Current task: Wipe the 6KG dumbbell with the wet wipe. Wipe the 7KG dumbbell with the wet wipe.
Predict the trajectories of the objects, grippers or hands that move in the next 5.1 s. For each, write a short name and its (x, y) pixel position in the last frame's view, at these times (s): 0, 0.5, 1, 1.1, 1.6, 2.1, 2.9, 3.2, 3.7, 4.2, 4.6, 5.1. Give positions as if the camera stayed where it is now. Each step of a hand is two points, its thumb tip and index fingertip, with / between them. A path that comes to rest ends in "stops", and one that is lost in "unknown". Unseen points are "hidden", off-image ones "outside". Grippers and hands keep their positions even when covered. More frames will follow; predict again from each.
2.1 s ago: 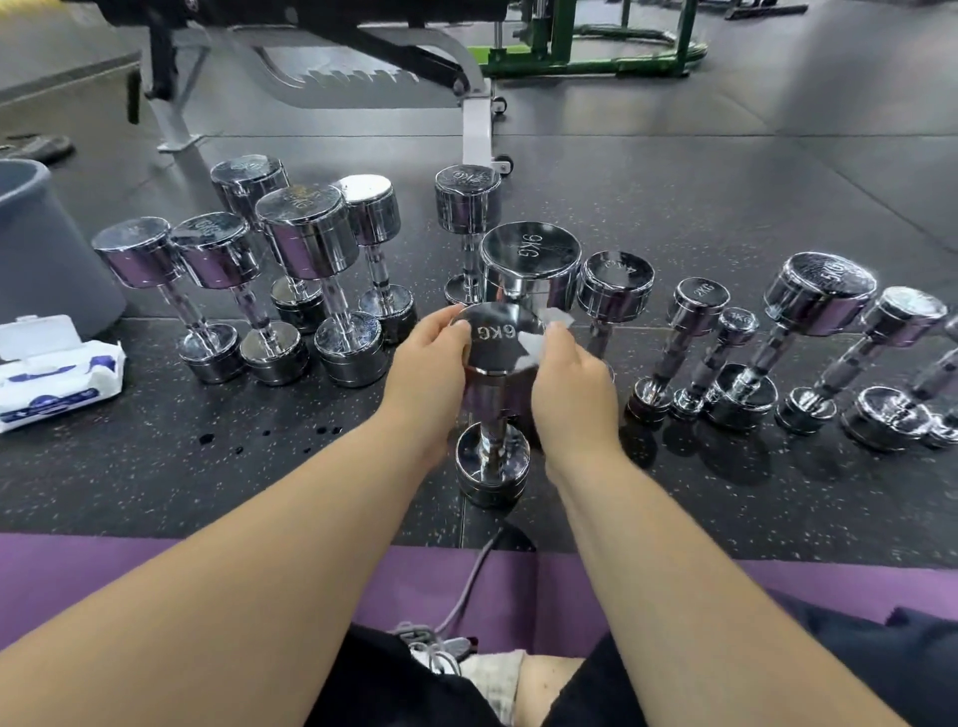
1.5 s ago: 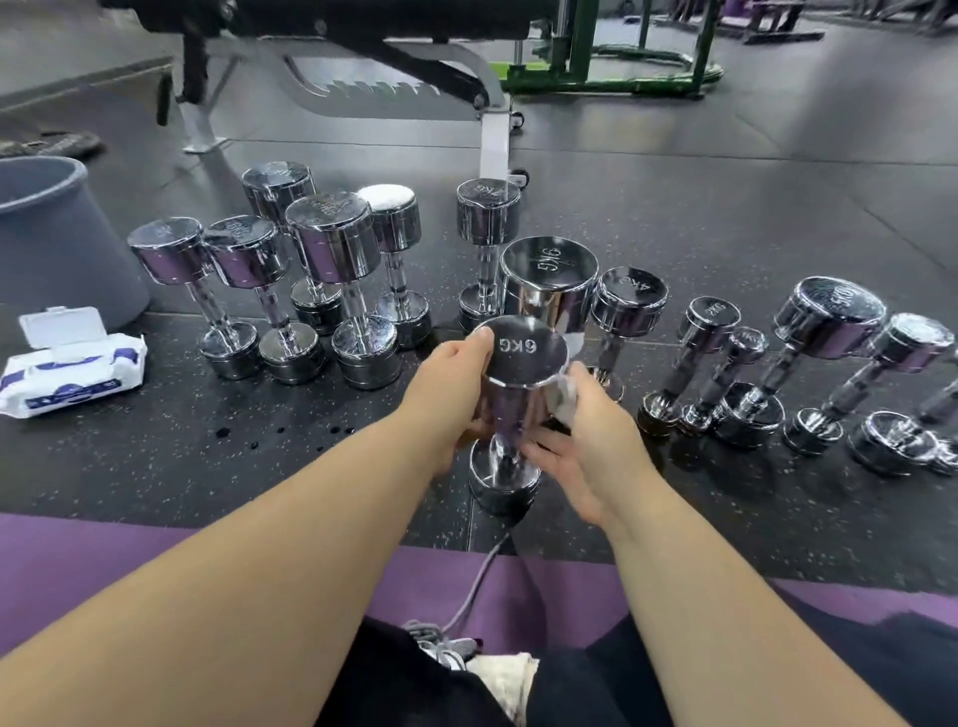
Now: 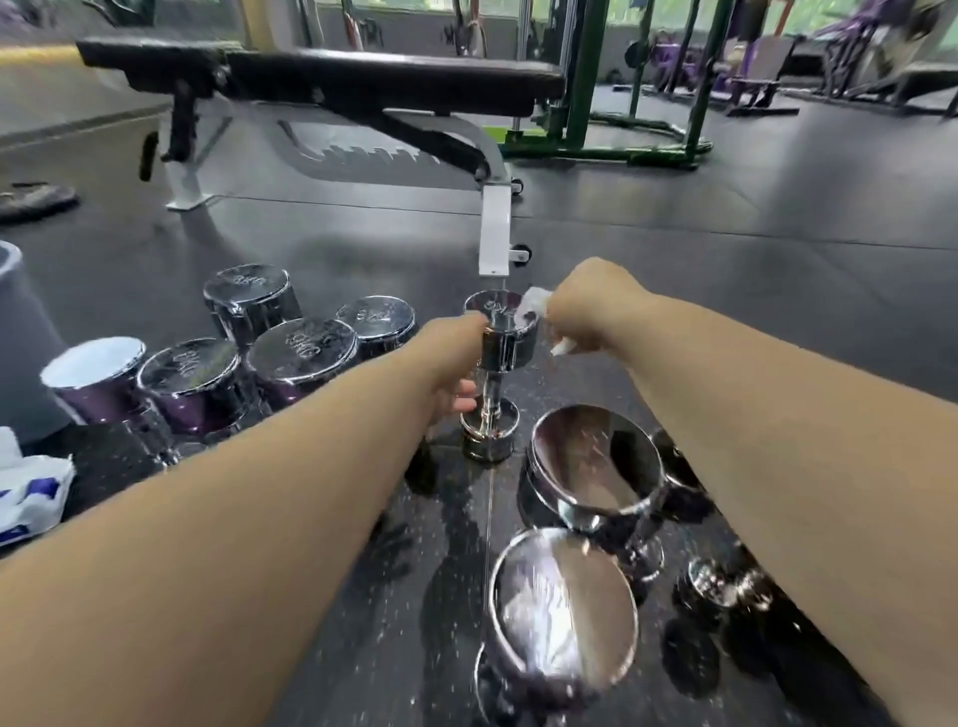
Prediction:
7KG chrome dumbbell: hidden (495, 364) (403, 485) (362, 528) (293, 681) (313, 675) outside outside outside (243, 694) (253, 688) (259, 695)
white wet wipe: (536, 309) (535, 332) (440, 428) (408, 459) (281, 506) (270, 554) (270, 505) (323, 554) (251, 613) (302, 577) (332, 582) (239, 588)
right hand: (552, 317)/(549, 316) (539, 328)/(520, 337) (418, 414)/(400, 441) (379, 436)/(378, 455) (322, 544)/(296, 494) (332, 564)/(297, 542) (306, 551)/(318, 542) (305, 545)/(292, 541) (278, 572)/(245, 599) (291, 559)/(266, 558) (317, 552)/(280, 531) (230, 568)/(214, 498)

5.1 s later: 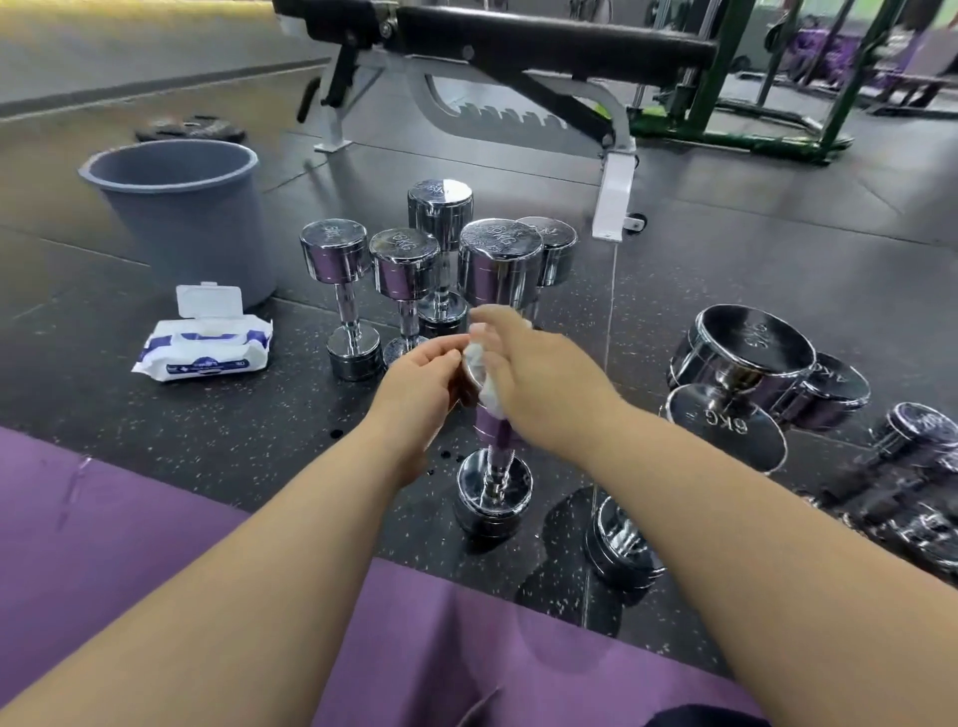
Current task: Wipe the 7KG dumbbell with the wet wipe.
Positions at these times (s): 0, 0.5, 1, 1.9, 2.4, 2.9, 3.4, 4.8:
7KG chrome dumbbell: (500, 438) (503, 431) (519, 440) (519, 440) (519, 440) (519, 440) (523, 432) (527, 428)
white wet wipe: (481, 375) (505, 398) (529, 383) (520, 341) (516, 317) (509, 365) (555, 375) (476, 338)
left hand: (463, 358)/(487, 345) (464, 367)/(489, 347) (570, 320)/(539, 368) (482, 307)/(505, 310) (447, 288)/(445, 271) (465, 328)/(489, 331) (527, 379)/(550, 367) (517, 380)/(508, 341)
right hand: (483, 355)/(468, 312) (490, 393)/(472, 357) (539, 335)/(551, 322) (561, 323)/(566, 339) (567, 346)/(573, 335) (590, 341)/(598, 315) (608, 358)/(545, 351) (615, 374)/(527, 364)

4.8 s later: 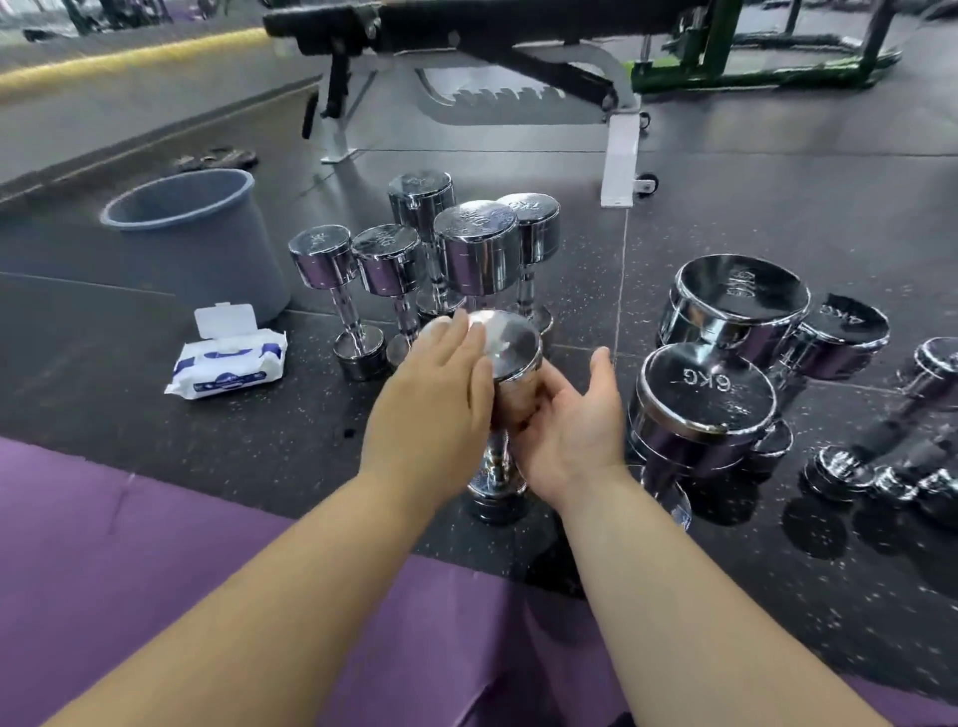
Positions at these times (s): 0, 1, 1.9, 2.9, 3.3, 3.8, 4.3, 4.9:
white wet wipe: (439, 324) (448, 303) (454, 400) (481, 374) (521, 386) (540, 329) (546, 338) (441, 352)
left hand: (481, 360)/(475, 322) (437, 334)/(458, 339) (455, 401)/(466, 381) (499, 378)/(479, 382) (422, 393)/(432, 379) (421, 376)/(430, 371) (396, 363)/(406, 359) (368, 362)/(379, 351)
right hand: (594, 344)/(503, 344) (600, 344)/(517, 345) (589, 349)/(517, 366) (504, 373)/(521, 379) (536, 372)/(537, 360) (557, 304)/(502, 319) (422, 256)/(458, 322) (373, 302)/(419, 350)

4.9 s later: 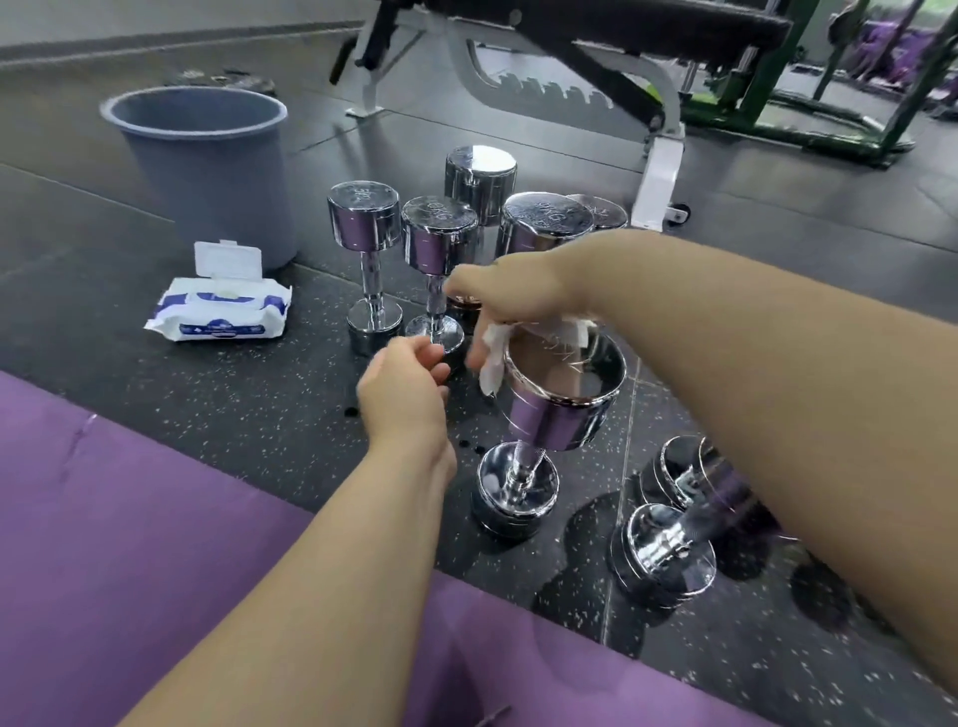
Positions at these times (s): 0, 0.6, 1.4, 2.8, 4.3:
7KG chrome dumbbell: (542, 424) (542, 424) (542, 424) (540, 425) (385, 423)
white wet wipe: (501, 352) (506, 342) (514, 418) (575, 443) (368, 423)
left hand: (414, 346)/(430, 337) (506, 349)/(517, 349) (495, 392)/(519, 396) (493, 416)/(515, 404) (326, 390)/(337, 373)
right hand: (441, 282)/(472, 344) (611, 214)/(568, 292) (660, 389)/(572, 399) (603, 402)/(581, 387) (379, 427)/(378, 415)

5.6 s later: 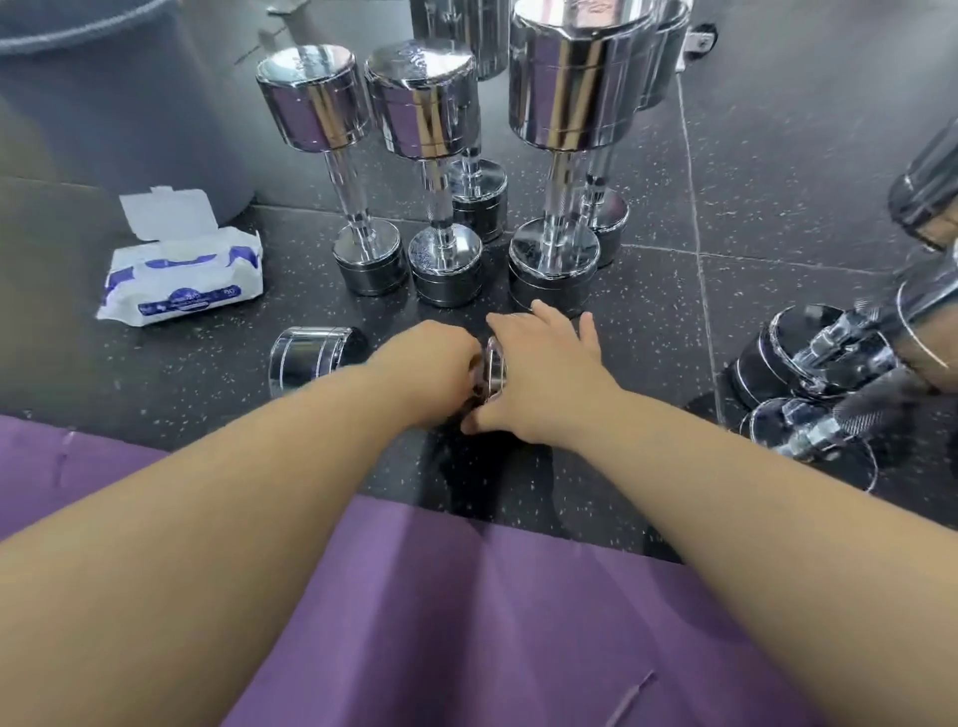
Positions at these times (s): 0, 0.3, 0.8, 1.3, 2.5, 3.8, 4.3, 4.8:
7KG chrome dumbbell: (419, 367) (419, 368) (410, 366) (418, 359) (421, 358) (424, 369) (439, 365) (427, 362)
white wet wipe: hidden (471, 367) hidden hidden (466, 362) (470, 371) (402, 386) (470, 367)
left hand: (469, 377)/(460, 383) (455, 390)/(444, 396) (475, 376)/(472, 372) (475, 356)/(474, 345) (461, 364)/(469, 341) (455, 383)/(460, 374) (390, 365)/(395, 361) (453, 379)/(452, 368)
right hand: (454, 427)/(486, 310) (452, 422)/(485, 314) (456, 415)/(483, 308) (462, 420)/(479, 326) (461, 415)/(487, 320) (488, 427)/(482, 327) (489, 408)/(478, 307) (489, 411)/(463, 298)

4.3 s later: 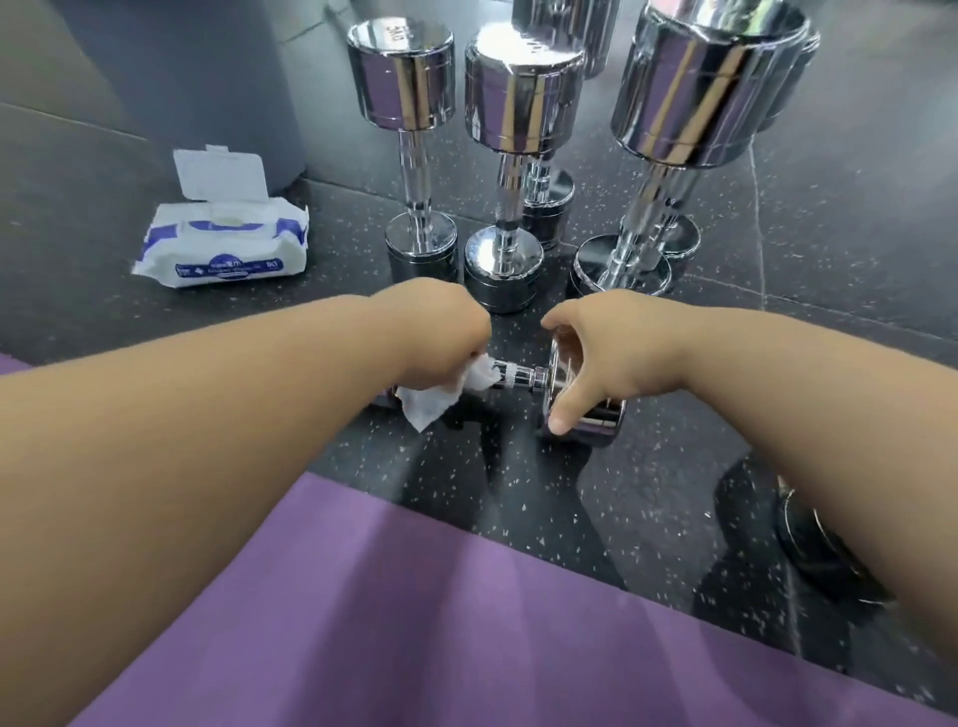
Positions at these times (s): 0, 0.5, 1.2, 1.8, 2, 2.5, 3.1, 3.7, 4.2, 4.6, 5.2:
7KG chrome dumbbell: (491, 375) (477, 369) (482, 359) (480, 360) (475, 363) (478, 378) (472, 374) (490, 389) (786, 428) (675, 389) (796, 418)
white wet wipe: (446, 391) (520, 381) (477, 366) (500, 358) (482, 362) (487, 383) (514, 431) (537, 330) (559, 396) (591, 494) (677, 206)
left hand: (438, 368)/(443, 363) (500, 391)/(499, 378) (447, 351)/(454, 348) (454, 355)/(467, 349) (432, 349)/(446, 348) (475, 405)/(465, 374) (537, 371)/(540, 381) (563, 312)/(571, 355) (790, 301)/(917, 370) (612, 267)/(679, 290) (660, 221)/(656, 220)
right hand: (545, 430)/(539, 319) (545, 434)/(524, 307) (543, 406)/(532, 313) (539, 403)/(546, 323) (544, 410)/(561, 330) (571, 444)/(618, 358) (657, 369)/(607, 405) (661, 360)/(607, 371) outside/(857, 218) (811, 264)/(695, 314) (956, 264)/(853, 312)

